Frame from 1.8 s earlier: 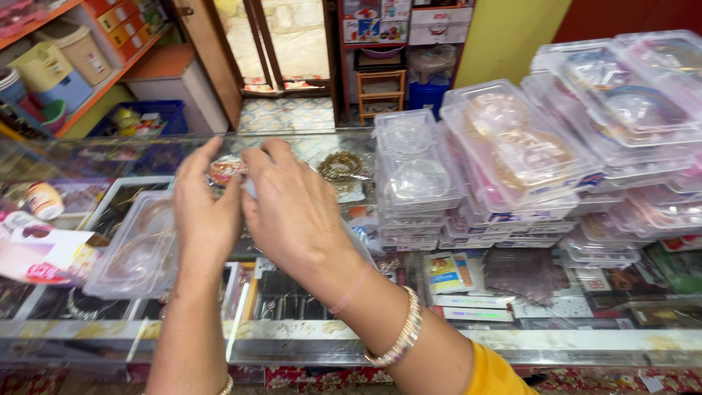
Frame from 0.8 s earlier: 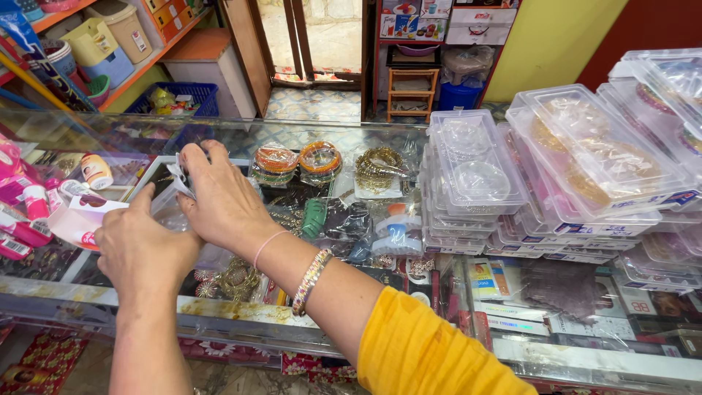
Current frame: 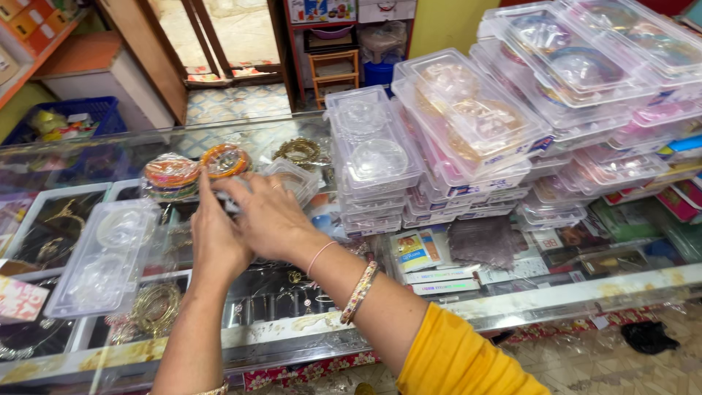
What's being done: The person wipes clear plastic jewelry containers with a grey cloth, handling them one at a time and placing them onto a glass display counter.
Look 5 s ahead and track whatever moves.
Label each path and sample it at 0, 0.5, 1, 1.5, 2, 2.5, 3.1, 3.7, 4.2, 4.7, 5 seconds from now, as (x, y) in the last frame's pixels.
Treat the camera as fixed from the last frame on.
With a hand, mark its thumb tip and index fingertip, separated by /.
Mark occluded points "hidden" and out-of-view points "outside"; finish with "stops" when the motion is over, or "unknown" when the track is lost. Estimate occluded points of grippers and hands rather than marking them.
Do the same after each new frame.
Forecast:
grey cloth: (227, 199) (238, 190) (239, 187) (236, 182) (245, 173) (226, 173) (226, 186) (228, 178) (229, 185) (236, 190) (233, 181)
clear container of gold bangles: (269, 195) (268, 196) (264, 193) (268, 195) (270, 194) (251, 206) (263, 194) (268, 190) (270, 192) (272, 198) (271, 190)
left hand: (249, 222)/(199, 172) (260, 235)/(199, 177) (264, 236)/(196, 178) (259, 222)/(198, 172) (260, 234)/(206, 172) (230, 213)/(232, 210) (252, 239)/(235, 215) (241, 217)/(234, 202) (247, 221)/(234, 199) (248, 227)/(222, 193) (242, 219)/(222, 184)
right hand: (236, 226)/(223, 189) (249, 214)/(236, 184) (252, 225)/(248, 192) (257, 211)/(241, 194) (252, 217)/(240, 186) (247, 190)/(231, 171) (242, 189)/(228, 170) (235, 215)/(231, 186) (247, 220)/(234, 197) (257, 227)/(229, 207) (248, 221)/(226, 200)

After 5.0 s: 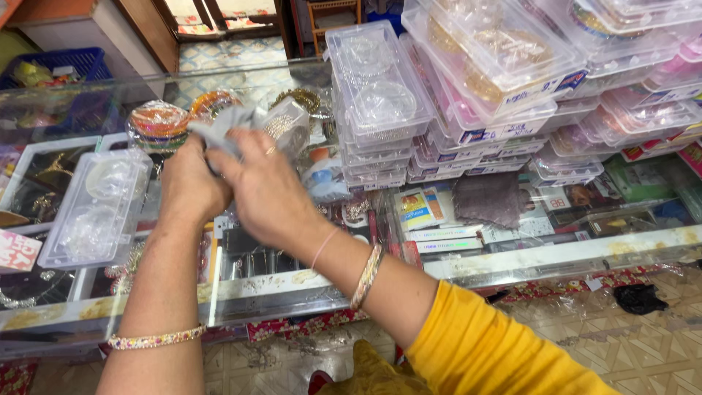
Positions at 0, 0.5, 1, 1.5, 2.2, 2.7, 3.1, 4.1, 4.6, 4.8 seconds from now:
grey cloth: (220, 129) (215, 132) (297, 86) (291, 103) (254, 65) (257, 128) (208, 91) (269, 51) (222, 67) (247, 47)
clear container of gold bangles: (263, 140) (263, 142) (255, 152) (260, 140) (224, 143) (184, 125) (196, 124) (178, 78) (167, 106) (172, 95)
left hand: (234, 175)/(212, 137) (229, 168)/(210, 147) (242, 198)/(231, 143) (255, 173)/(232, 145) (190, 118)/(207, 124) (130, 118)/(140, 112) (170, 98)/(218, 93) (174, 75)/(179, 47) (128, 74)/(156, 54) (124, 63)/(159, 38)
right hand: (239, 175)/(214, 151) (235, 183)/(210, 155) (300, 132)/(287, 86) (292, 150)/(284, 95) (241, 111)/(250, 54) (240, 134)/(248, 100) (211, 138)/(194, 87) (263, 97)/(254, 56) (250, 153)/(217, 118) (270, 127)/(240, 88)

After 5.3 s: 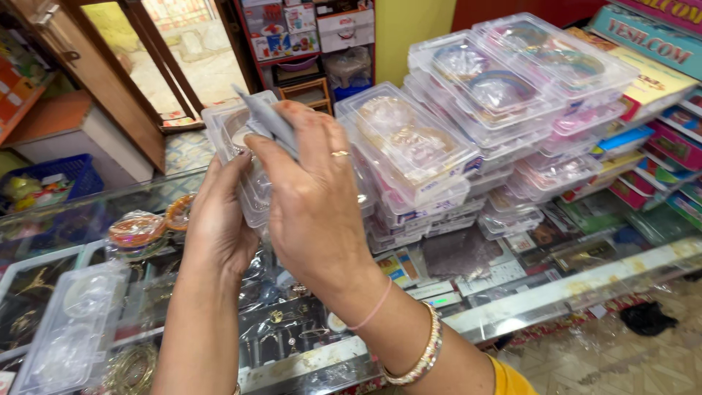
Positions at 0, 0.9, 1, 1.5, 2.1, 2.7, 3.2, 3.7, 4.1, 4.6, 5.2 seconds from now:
grey cloth: (269, 118) (263, 106) (239, 98) (82, 196) (50, 285) (67, 304) (117, 252) (223, 242) (257, 220) (268, 214) (260, 215)
clear container of gold bangles: (247, 154) (330, 167) (324, 161) stops
clear container of silver bangles: (68, 332) (68, 332) (68, 332) (68, 332) (84, 334) (104, 343) (191, 296) (258, 257) (246, 262) (241, 266) (238, 269)
left hand: (241, 157)/(247, 131) (280, 149)/(290, 137) (263, 144)/(275, 131) (119, 232)/(104, 215) (138, 343)/(82, 312) (127, 387)/(76, 329) (173, 352)/(144, 276) (227, 303)/(170, 225) (223, 309)/(174, 221) (225, 310)/(175, 225) (225, 313)/(180, 225)
right hand: (285, 177)/(258, 132) (264, 159)/(263, 139) (244, 155)/(238, 133) (104, 241)/(83, 217) (76, 309)/(50, 303) (103, 316)/(65, 318) (142, 284)/(116, 265) (220, 294)/(203, 265) (251, 266)/(234, 232) (264, 252)/(249, 229) (267, 253)/(248, 226)

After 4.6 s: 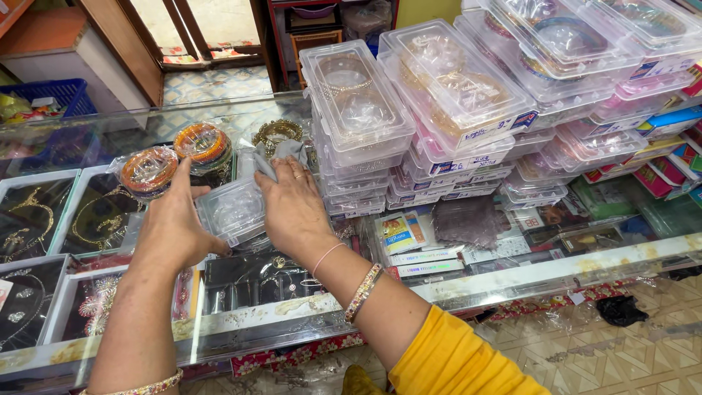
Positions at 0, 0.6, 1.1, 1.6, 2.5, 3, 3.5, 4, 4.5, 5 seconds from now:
grey cloth: (281, 157) (272, 158) (260, 168) (256, 162) (226, 157) (251, 192) (255, 217) (254, 217) hidden hidden
clear container of silver bangles: (252, 204) (250, 208) (252, 205) (238, 217) (200, 208) (176, 204) (171, 202) (170, 206) (170, 208) (165, 201)
left hand: (228, 253)/(179, 156) (228, 255)/(185, 158) (228, 259)/(187, 162) (212, 269)/(207, 219) (196, 237)/(180, 206) (151, 234)/(132, 202) (148, 231)/(128, 205) (147, 226)/(131, 206) (150, 224)/(133, 206) (155, 236)/(123, 207)
right hand: (273, 197)/(258, 171) (276, 198)/(258, 168) (268, 220)/(245, 188) (259, 201)/(247, 177) (215, 169)/(230, 153) (241, 189)/(229, 148) (227, 185)/(215, 165) (224, 184)/(217, 168) (229, 184)/(220, 170) (159, 233)/(131, 208)

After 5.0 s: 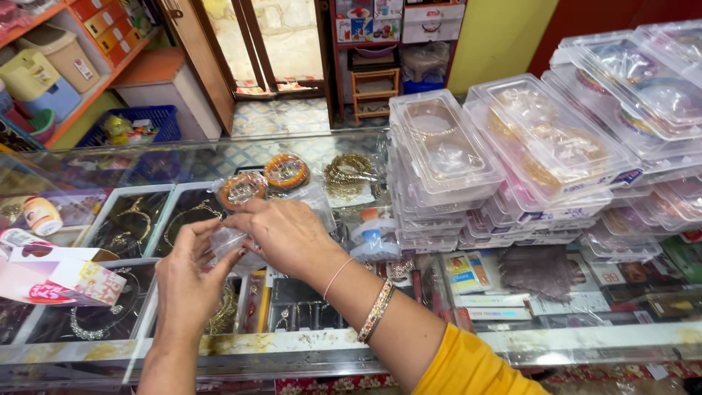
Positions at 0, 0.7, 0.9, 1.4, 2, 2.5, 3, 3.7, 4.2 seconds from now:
grey cloth: hidden hidden hidden (268, 184) (237, 214) (249, 202) (217, 236) (233, 227) (321, 166)
clear container of silver bangles: (269, 222) (274, 228) (278, 227) (249, 235) (274, 228) (276, 231) (268, 197) (258, 175) (299, 183)
left hand: (239, 250)/(216, 222) (236, 250)/(225, 225) (238, 252)/(224, 227) (244, 254)/(207, 214) (262, 248)/(219, 205) (263, 253)/(208, 206) (219, 236)/(215, 217) (233, 233)/(228, 204) (240, 205)/(293, 203)
right hand: (245, 248)/(226, 224) (247, 243)/(236, 235) (244, 244)/(238, 235) (269, 175)/(275, 160) (282, 238)/(250, 219) (296, 230)/(259, 209) (256, 281)/(246, 222) (291, 255)/(262, 206) (345, 199)/(339, 155)

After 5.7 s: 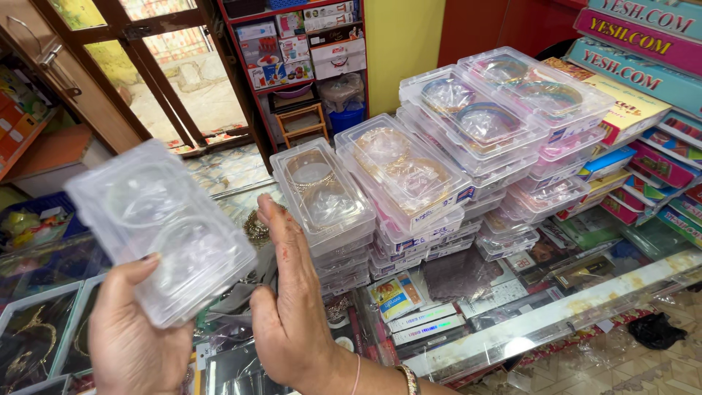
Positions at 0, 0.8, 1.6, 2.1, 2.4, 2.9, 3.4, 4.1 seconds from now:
clear container of silver bangles: (161, 230) (299, 185) (316, 181) (316, 181) (316, 181) hidden hidden hidden
clear container of multicolored bangles: (532, 88) (532, 88) (532, 88) (532, 88) (532, 88) (532, 88) (532, 90) (613, 91)
left hand: (147, 258)/(162, 219) (273, 199)/(272, 153) (270, 181)/(226, 132) (451, 145)/(445, 87) (510, 118)/(511, 73) (499, 133)/(497, 100) (506, 126)/(506, 93) (572, 91)/(532, 32)
right hand: (266, 289)/(274, 203) (316, 237)/(312, 196) (361, 219)/(343, 170) (526, 124)/(528, 82) (547, 118)/(554, 74) (536, 143)/(544, 98) (537, 134)/(559, 95) (653, 163)/(700, 130)

